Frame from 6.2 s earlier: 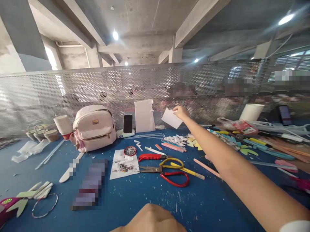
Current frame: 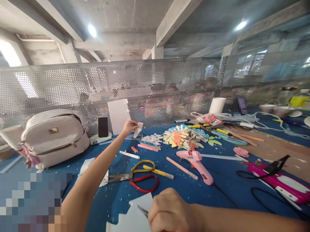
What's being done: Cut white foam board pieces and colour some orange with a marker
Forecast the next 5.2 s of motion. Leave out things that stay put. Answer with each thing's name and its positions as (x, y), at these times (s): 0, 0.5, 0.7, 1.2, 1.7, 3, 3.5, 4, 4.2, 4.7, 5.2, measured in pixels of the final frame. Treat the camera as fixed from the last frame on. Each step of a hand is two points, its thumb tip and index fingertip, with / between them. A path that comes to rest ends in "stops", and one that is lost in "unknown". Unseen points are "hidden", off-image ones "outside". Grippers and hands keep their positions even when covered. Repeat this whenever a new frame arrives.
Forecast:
white foam board sheet with notched edge: (132, 218) (132, 218) (132, 218) (132, 218) (132, 218) outside outside (154, 226) (152, 171) (148, 166) (151, 164)
red utility knife: (147, 215) (146, 218) (146, 219) (147, 220) (146, 221) outside (170, 224) (175, 204) (170, 168) (170, 178) (178, 203)
small white foam strip: hidden (139, 127) (138, 129) (138, 131) (138, 145) (88, 172) (78, 215) outside outside outside outside
small orange foam piece: (134, 150) (134, 150) (134, 150) (134, 150) (134, 150) (113, 158) (113, 197) outside outside (128, 209) (132, 201)
right hand: outside outside outside outside outside outside outside/(159, 219) (159, 199)/(164, 193) (161, 163)/(162, 162) (158, 170)/(160, 170) (157, 189)/(152, 186)

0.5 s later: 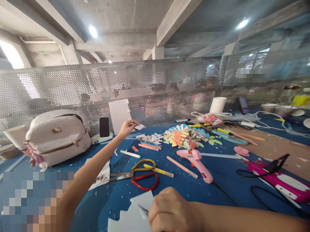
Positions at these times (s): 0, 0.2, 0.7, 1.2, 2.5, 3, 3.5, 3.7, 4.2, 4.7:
white foam board sheet with notched edge: (133, 216) (133, 216) (133, 216) (133, 216) (128, 231) outside (155, 222) (152, 169) (149, 165) (152, 162)
red utility knife: (147, 213) (147, 214) (147, 216) (147, 217) (150, 231) (170, 220) (175, 200) (170, 166) (170, 175) (178, 200)
small white foam strip: (139, 127) (139, 129) (138, 130) (139, 145) (91, 169) (82, 209) outside outside outside outside
small orange foam piece: (135, 149) (135, 149) (135, 149) (135, 149) (114, 157) (115, 194) outside outside (129, 207) (133, 199)
left hand: (139, 124)/(139, 121) (138, 125)/(138, 122) (138, 127)/(138, 124) (142, 139)/(142, 136) (114, 156)/(113, 155) outside outside outside (122, 206)/(130, 207) (123, 199)/(133, 190)
right hand: outside outside outside outside outside outside/(159, 215) (159, 196)/(164, 190) (161, 162)/(163, 160) (158, 168)/(160, 168) (157, 186)/(152, 184)

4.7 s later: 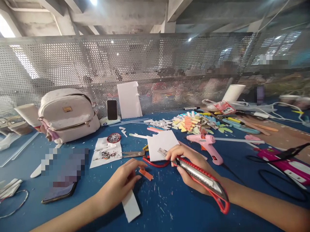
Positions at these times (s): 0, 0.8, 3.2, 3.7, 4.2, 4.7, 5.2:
red utility knife: (199, 177) (199, 181) hidden hidden hidden (202, 182) (201, 182)
small white foam strip: (130, 206) (141, 207) (141, 221) (141, 204) (141, 176) (144, 185) (145, 185)
left hand: (139, 173)/(148, 167) (137, 197)/(145, 191) unknown
right hand: (175, 165)/(172, 162) (172, 174)/(170, 170) unknown

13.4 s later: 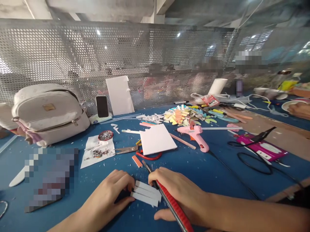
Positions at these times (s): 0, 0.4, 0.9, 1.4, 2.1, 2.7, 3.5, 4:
red utility knife: (169, 202) (169, 200) (171, 197) (161, 184) (158, 176) (158, 176) (156, 173) (158, 176)
small white foam strip: (146, 193) (149, 194) (150, 195) (141, 191) (140, 184) stops
small orange foam piece: (137, 161) (137, 161) (138, 171) (136, 182) (135, 185) (135, 189) stops
left hand: (131, 192)/(133, 192) (127, 163)/(137, 157) (129, 174)/(136, 172) (128, 182)/(135, 175) (133, 201)/(136, 171) (132, 197)/(137, 170) (135, 194)/(139, 168) (135, 190)/(137, 172)
right hand: (157, 222)/(150, 186) (165, 203)/(153, 186) (166, 198)/(154, 183) (153, 197)/(146, 174) (153, 185)/(149, 173) (156, 182)/(148, 171) (151, 181)/(150, 171) (152, 188)/(149, 173)

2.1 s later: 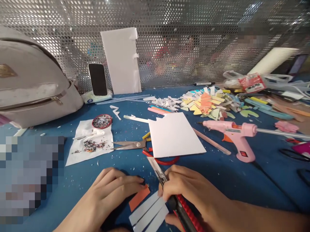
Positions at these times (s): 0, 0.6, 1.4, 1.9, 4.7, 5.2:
red utility knife: (180, 205) (178, 202) (179, 203) (179, 205) (202, 213) (191, 223)
small white foam strip: (149, 214) (150, 211) (152, 212) (152, 214) (157, 212) hidden
small orange foam piece: (139, 198) (139, 202) (138, 206) (138, 205) hidden hidden
left hand: outside/(144, 190) (135, 227)/(146, 188) outside/(149, 187) (141, 228)/(144, 192) unknown
right hand: (168, 213)/(167, 203) (172, 205)/(163, 194) (167, 210)/(169, 200) (167, 217)/(167, 202) (189, 223)/(172, 208) outside/(178, 225)

